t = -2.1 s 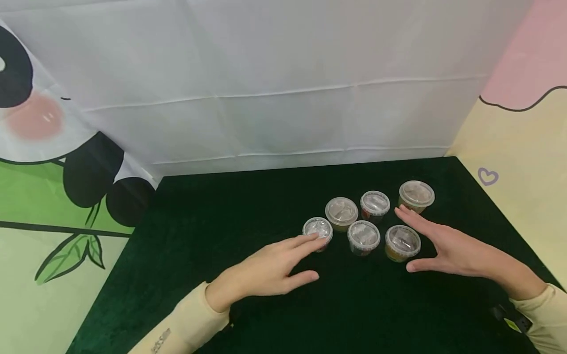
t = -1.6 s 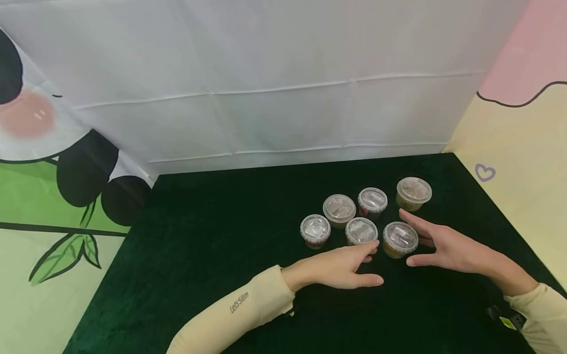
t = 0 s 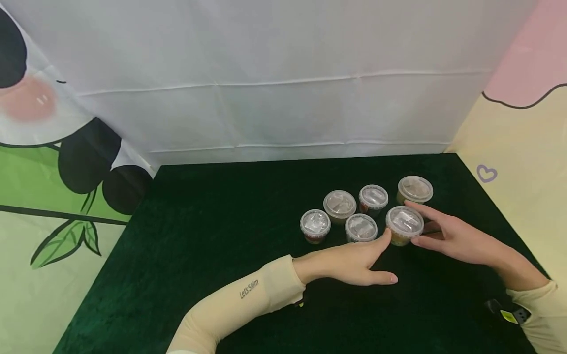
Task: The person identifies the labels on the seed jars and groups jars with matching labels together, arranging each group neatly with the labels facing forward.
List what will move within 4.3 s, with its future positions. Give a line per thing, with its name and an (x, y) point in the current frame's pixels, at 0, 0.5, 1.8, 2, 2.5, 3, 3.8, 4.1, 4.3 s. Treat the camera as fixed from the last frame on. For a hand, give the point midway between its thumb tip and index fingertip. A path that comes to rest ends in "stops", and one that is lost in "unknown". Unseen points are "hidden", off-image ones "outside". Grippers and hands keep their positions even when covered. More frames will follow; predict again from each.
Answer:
seed jar with orange-yellow label: (404, 225) (373, 194) (319, 193) (316, 196) (313, 192) (308, 189) (290, 182) (271, 176) (263, 176)
left hand: (385, 250) (354, 208) (305, 194) (299, 196) (297, 192) (287, 189) (271, 181) (255, 174) (248, 173)
right hand: (398, 220) (373, 189) (314, 188) (314, 188) (313, 187) (312, 183) (294, 174) (274, 167) (265, 167)

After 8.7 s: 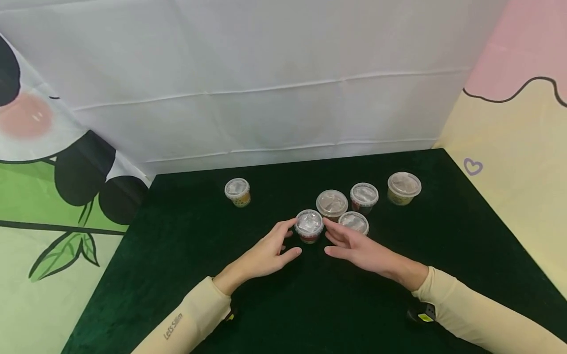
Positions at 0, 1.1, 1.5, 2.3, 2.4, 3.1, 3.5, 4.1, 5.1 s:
seed jar with red label: (308, 226) (308, 226) (308, 228) (307, 227) (306, 226) (300, 217) (296, 206) stops
left hand: (292, 232) (289, 233) (289, 235) (289, 235) (289, 234) (282, 223) (277, 212) (277, 210) (274, 209)
right hand: (317, 231) (314, 230) (314, 233) (311, 233) (312, 232) (308, 222) (305, 208) (300, 206) (298, 205)

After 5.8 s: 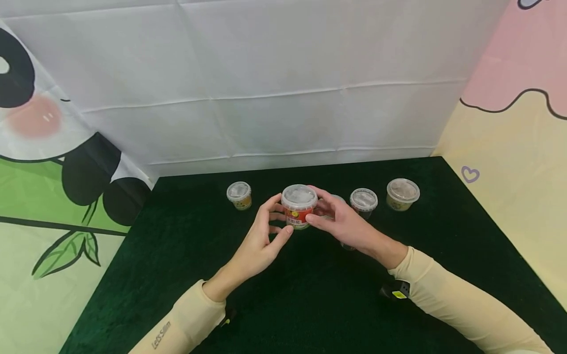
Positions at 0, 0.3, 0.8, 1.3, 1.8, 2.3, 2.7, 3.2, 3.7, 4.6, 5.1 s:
seed jar with red label: (299, 206) (299, 206) (299, 208) (294, 208) (282, 209) (253, 206) (239, 210) (235, 218) (232, 223) stops
left hand: (279, 211) (278, 209) (279, 209) (275, 208) (261, 205) (234, 201) (221, 206) (218, 215) stops
right hand: (298, 200) (300, 199) (302, 200) (299, 198) (286, 200) (256, 196) (242, 197) (235, 205) (230, 212) stops

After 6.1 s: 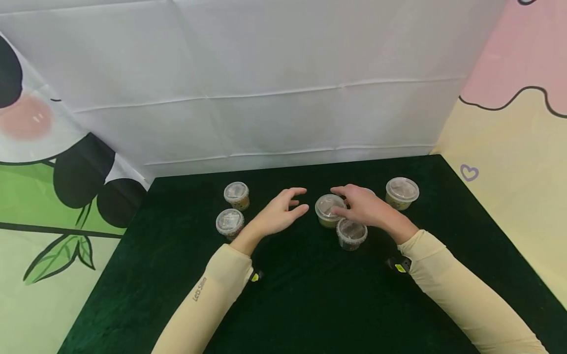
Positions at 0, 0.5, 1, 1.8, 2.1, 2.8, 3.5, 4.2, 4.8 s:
wide seed jar with pale yellow label: (330, 210) (330, 210) (330, 210) (330, 208) (327, 200) (309, 193) (307, 196) (305, 195) (304, 191)
left hand: (298, 196) (314, 201) (314, 202) (313, 204) (309, 198) (289, 191) (288, 189) (284, 188) (282, 185)
right hand: (324, 200) (327, 205) (328, 205) (327, 202) (324, 195) (312, 189) (311, 184) (310, 183) (310, 179)

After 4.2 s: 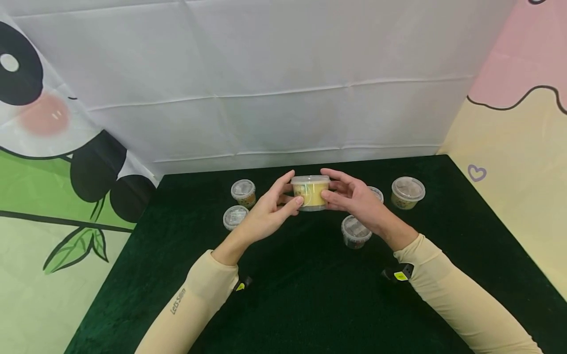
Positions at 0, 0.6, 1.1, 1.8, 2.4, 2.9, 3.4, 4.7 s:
wide seed jar with pale yellow label: (311, 193) (310, 188) (307, 190) (296, 187) (287, 192) (278, 190) (275, 189) (273, 193)
left hand: (290, 185) (288, 182) (286, 181) (276, 180) (269, 185) (262, 185) (260, 180) (259, 185)
right hand: (316, 181) (316, 176) (313, 178) (299, 177) (290, 181) (279, 176) (275, 177) (270, 186)

